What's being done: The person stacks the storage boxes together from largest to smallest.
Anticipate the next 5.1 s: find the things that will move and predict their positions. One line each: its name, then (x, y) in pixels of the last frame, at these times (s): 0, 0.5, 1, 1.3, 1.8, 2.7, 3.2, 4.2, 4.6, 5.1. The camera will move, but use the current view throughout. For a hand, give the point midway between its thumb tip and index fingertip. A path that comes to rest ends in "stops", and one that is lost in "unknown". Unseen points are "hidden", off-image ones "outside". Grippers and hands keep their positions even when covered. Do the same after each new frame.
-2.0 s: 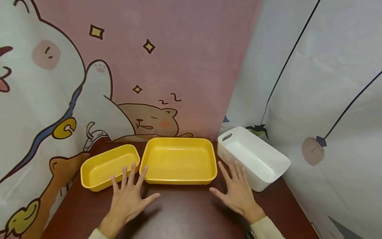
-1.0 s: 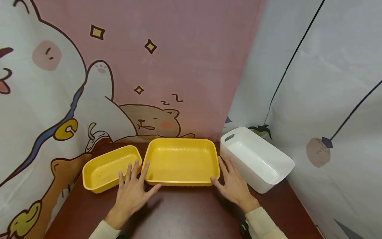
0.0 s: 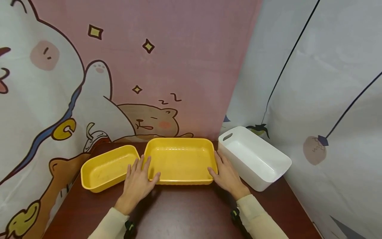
left hand: (158, 165) (156, 163) (155, 159) (154, 159) (150, 157) (150, 157) (150, 159) (152, 160) stops

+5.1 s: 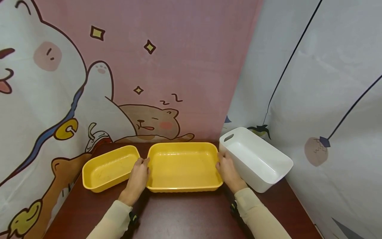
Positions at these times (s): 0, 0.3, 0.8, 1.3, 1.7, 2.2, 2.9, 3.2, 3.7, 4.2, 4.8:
large yellow tray: (184, 167) (184, 168) (185, 169) (186, 171) (187, 172) (187, 174) (188, 177) (188, 178) (189, 180) (189, 181) (190, 182)
left hand: (153, 163) (153, 164) (154, 166) (154, 167) (154, 169) (155, 171) (155, 173) (155, 174) (155, 176) (155, 178) (155, 179)
right hand: (222, 158) (223, 159) (223, 161) (224, 162) (225, 163) (226, 165) (227, 167) (228, 168) (229, 169) (229, 170) (231, 172)

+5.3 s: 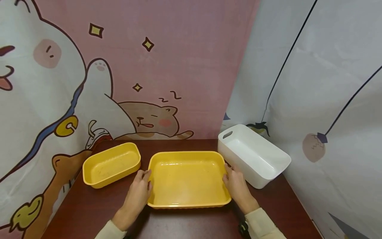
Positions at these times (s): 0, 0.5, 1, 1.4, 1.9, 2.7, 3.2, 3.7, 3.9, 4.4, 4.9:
left hand: (154, 177) (155, 177) (155, 176) (157, 171) (170, 162) (192, 153) (204, 148) (212, 145) (215, 144) (219, 142) (224, 139)
right hand: (229, 170) (229, 170) (229, 170) (231, 169) (239, 165) (260, 161) (272, 163) (286, 166) (286, 170) (288, 168) (286, 166)

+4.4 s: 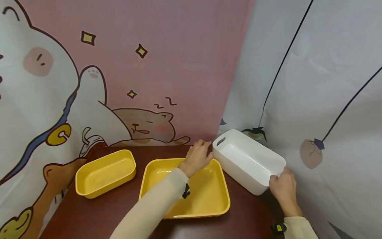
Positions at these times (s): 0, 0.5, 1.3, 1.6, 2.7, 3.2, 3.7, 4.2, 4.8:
white storage box with handles: (248, 162) (248, 162) (248, 162) (248, 162) (250, 156) (252, 154) (252, 151) (247, 147) (239, 147)
left hand: (216, 148) (220, 144) (222, 145) (222, 146) (221, 140) (221, 137) (220, 135) (215, 133) (208, 131)
right hand: (286, 174) (284, 172) (283, 172) (283, 172) (289, 167) (292, 163) (295, 159) (291, 155) (283, 152)

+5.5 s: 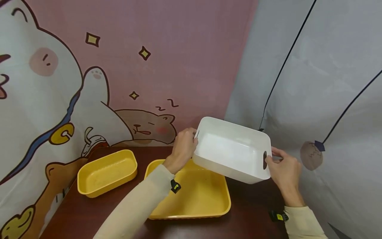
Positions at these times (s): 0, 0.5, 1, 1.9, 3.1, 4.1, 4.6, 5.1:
white storage box with handles: (232, 150) (228, 153) (224, 154) (217, 155) (205, 158) (194, 163) (192, 165) (190, 168)
left hand: (202, 135) (195, 139) (191, 142) (182, 145) (169, 150) (159, 155) (157, 159) (155, 162)
right hand: (275, 153) (272, 154) (269, 154) (262, 154) (249, 153) (238, 155) (235, 156) (233, 158)

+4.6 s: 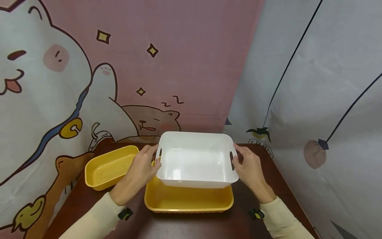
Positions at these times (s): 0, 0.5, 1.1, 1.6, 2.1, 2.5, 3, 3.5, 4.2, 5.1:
white storage box with handles: (197, 159) (196, 162) (194, 165) (193, 167) (193, 168) (192, 170) (192, 171) (191, 172) (191, 174) (190, 176)
left hand: (163, 153) (162, 156) (161, 159) (160, 160) (160, 162) (159, 163) (159, 165) (158, 167) (158, 168) (158, 170)
right hand: (239, 151) (237, 153) (235, 155) (233, 157) (233, 158) (232, 159) (231, 160) (230, 161) (230, 162) (228, 164)

